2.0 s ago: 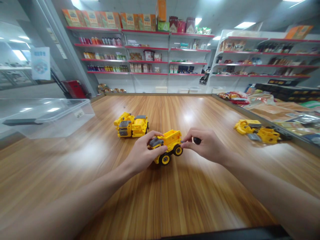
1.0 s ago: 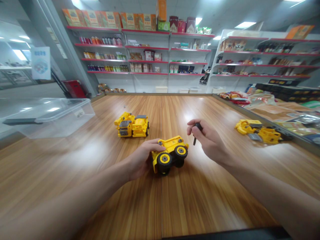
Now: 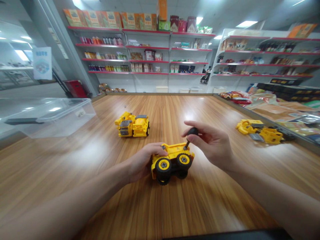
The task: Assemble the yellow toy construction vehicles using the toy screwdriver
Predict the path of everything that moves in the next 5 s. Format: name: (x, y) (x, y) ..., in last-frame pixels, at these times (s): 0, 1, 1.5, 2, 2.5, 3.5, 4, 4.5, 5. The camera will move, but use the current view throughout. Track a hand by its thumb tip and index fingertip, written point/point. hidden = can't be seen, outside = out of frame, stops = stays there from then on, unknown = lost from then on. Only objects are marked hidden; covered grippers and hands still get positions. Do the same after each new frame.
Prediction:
yellow toy dump truck: (172, 161) (173, 162) (173, 162) (174, 162) (174, 163) (173, 160) (174, 160) (169, 150) (165, 146)
black toy screwdriver: (190, 137) (188, 138) (188, 138) (189, 138) (188, 139) (189, 136) (189, 136) (189, 134) (185, 142)
left hand: (168, 154)/(175, 152) (169, 155)/(172, 154) (170, 156)/(173, 155) (170, 156)/(173, 155) (171, 157)/(174, 155) (173, 154)/(172, 154) (174, 154)/(173, 154) (172, 147)/(169, 145) (174, 153)/(166, 140)
right hand: (191, 138)/(185, 125) (191, 138)/(183, 127) (191, 139)/(182, 127) (188, 141)/(181, 128) (188, 141)/(181, 129) (186, 139)/(182, 129) (185, 138)/(184, 131) (186, 135)/(185, 129) (183, 134)/(186, 149)

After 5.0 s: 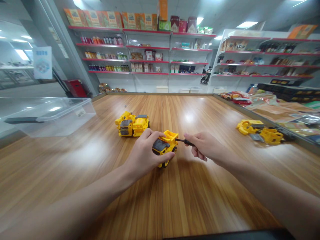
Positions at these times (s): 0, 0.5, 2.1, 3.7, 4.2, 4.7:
yellow toy dump truck: (166, 146) (166, 145) (157, 126) stops
black toy screwdriver: (186, 142) (187, 142) (202, 128) hidden (203, 126) (257, 145)
yellow toy cab: (272, 137) (272, 137) (272, 137) (248, 143) (218, 161) (221, 164)
yellow toy excavator body with arm: (249, 127) (249, 127) (249, 127) (227, 126) (195, 136) (197, 137)
gray toy bucket: (257, 137) (257, 137) (257, 137) hidden (200, 154) (202, 159)
left hand: (174, 153)/(167, 140) (170, 156)/(169, 143) (171, 150)/(173, 134) (253, 149)/(232, 131) (211, 170)/(198, 143) (193, 153)/(192, 144)
right hand: (184, 133)/(187, 149) (183, 142)/(189, 152) (205, 133)/(200, 130) (226, 129)/(229, 129) (201, 132)/(203, 131) (249, 145)/(250, 146)

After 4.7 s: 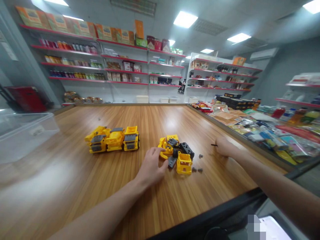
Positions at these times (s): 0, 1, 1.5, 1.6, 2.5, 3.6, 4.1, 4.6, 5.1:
black toy screwdriver: (214, 145) (185, 142) (173, 147) (181, 136) (188, 146) (175, 153) (174, 154) (173, 151) (175, 150)
black toy chassis: (186, 149) (187, 151) (167, 162) (165, 160) (153, 163) (153, 169) stops
left hand: (166, 159)/(166, 151) (163, 162)/(163, 157) (166, 152)/(170, 154) (166, 155)/(170, 157) (152, 150)/(161, 156) (155, 154)/(161, 159) (156, 153)/(162, 161) (157, 150)/(166, 157) (156, 150)/(164, 154)
right hand: (210, 146)/(211, 147) (183, 149)/(191, 148) (166, 145)/(174, 153) (176, 138)/(181, 146) (188, 155)/(189, 155) (164, 163)/(160, 150) (165, 162)/(159, 154) (164, 157)/(160, 153) (167, 152)/(167, 152)

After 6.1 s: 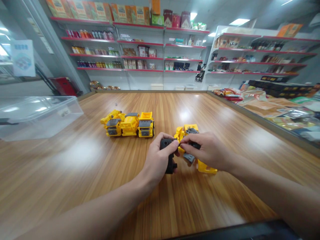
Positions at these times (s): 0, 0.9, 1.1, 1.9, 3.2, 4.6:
black toy screwdriver: (193, 145) (192, 147) (193, 148) (192, 149) (193, 143) (198, 135)
black toy chassis: (169, 156) (170, 157) (170, 157) (170, 158) (167, 157) (178, 148)
black and yellow toy wheel: (177, 145) (177, 145) (177, 146) (177, 146) (173, 144) (171, 140)
black and yellow toy wheel: hidden hidden hidden hidden (187, 145) (182, 130)
left hand: (179, 140)/(175, 143) (179, 142)/(176, 143) (180, 143)/(177, 143) (180, 143)/(176, 143) (169, 144)/(176, 145) (179, 141)/(181, 140)
right hand: (183, 147)/(182, 148) (185, 150)/(186, 152) (185, 149)/(190, 157) (184, 150)/(186, 156) (190, 151)/(186, 146) (186, 137)/(178, 127)

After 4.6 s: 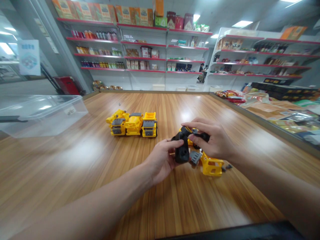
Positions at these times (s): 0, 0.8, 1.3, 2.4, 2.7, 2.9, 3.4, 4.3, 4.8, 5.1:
black toy screwdriver: (202, 136) (201, 138) (197, 140) (190, 151) (189, 151) (189, 153) (194, 139) (197, 136) (194, 143) (194, 144)
black toy chassis: (182, 149) (182, 154) (175, 155) (170, 156) (170, 156) (170, 157) (172, 161) (170, 158) stops
black and yellow toy wheel: (186, 131) (185, 135) (183, 139) (176, 142) stops
left hand: (183, 142)/(184, 141) (187, 143)/(187, 139) (179, 136)/(185, 142) (174, 136)/(178, 143) unknown
right hand: (191, 138)/(182, 128) (190, 140)/(182, 131) (187, 144)/(179, 135) (190, 154)/(193, 154) (188, 155)/(192, 154) (188, 156)/(191, 155) (182, 146)/(179, 143) (186, 136)/(186, 139) (185, 143)/(186, 147) (185, 144)/(187, 147)

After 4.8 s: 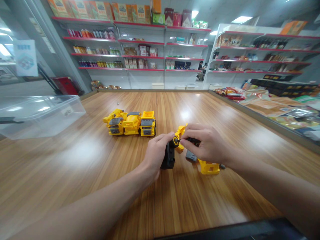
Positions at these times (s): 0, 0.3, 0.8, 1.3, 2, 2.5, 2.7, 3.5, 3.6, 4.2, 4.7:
black toy screwdriver: (193, 141) (192, 142) (189, 142) (190, 142) (192, 141) (191, 143) (189, 144) (197, 134) (199, 126) (202, 138) (200, 132)
black toy chassis: (169, 156) (169, 157) (170, 157) (171, 154) (169, 151) (169, 152) (169, 152) (170, 148) (172, 145) (171, 144) (173, 147)
black and yellow toy wheel: (175, 141) (175, 143) (175, 143) (175, 141) (176, 141) (177, 142) (176, 142) (177, 137) (175, 131) (174, 135) hidden
black and yellow toy wheel: hidden hidden hidden hidden hidden hidden hidden (195, 143) (195, 143) (197, 141) (183, 135)
left hand: (175, 133)/(174, 143) (177, 133)/(175, 144) (178, 135)/(177, 144) (174, 135)/(176, 141) (168, 138)/(173, 138) (169, 138)/(174, 138) (169, 139)/(174, 138) (169, 139)/(172, 135) (169, 136)/(169, 132) (169, 138)/(171, 137) (173, 144)/(175, 139)
right hand: (183, 141)/(185, 145) (184, 142)/(186, 145) (182, 144)/(184, 147) (182, 143)/(186, 148) (184, 143)/(185, 146) (183, 143)/(190, 150) (183, 146)/(188, 151) (189, 133)/(197, 144) (194, 127)/(199, 136) (196, 145)/(200, 142) (186, 134)/(184, 133)

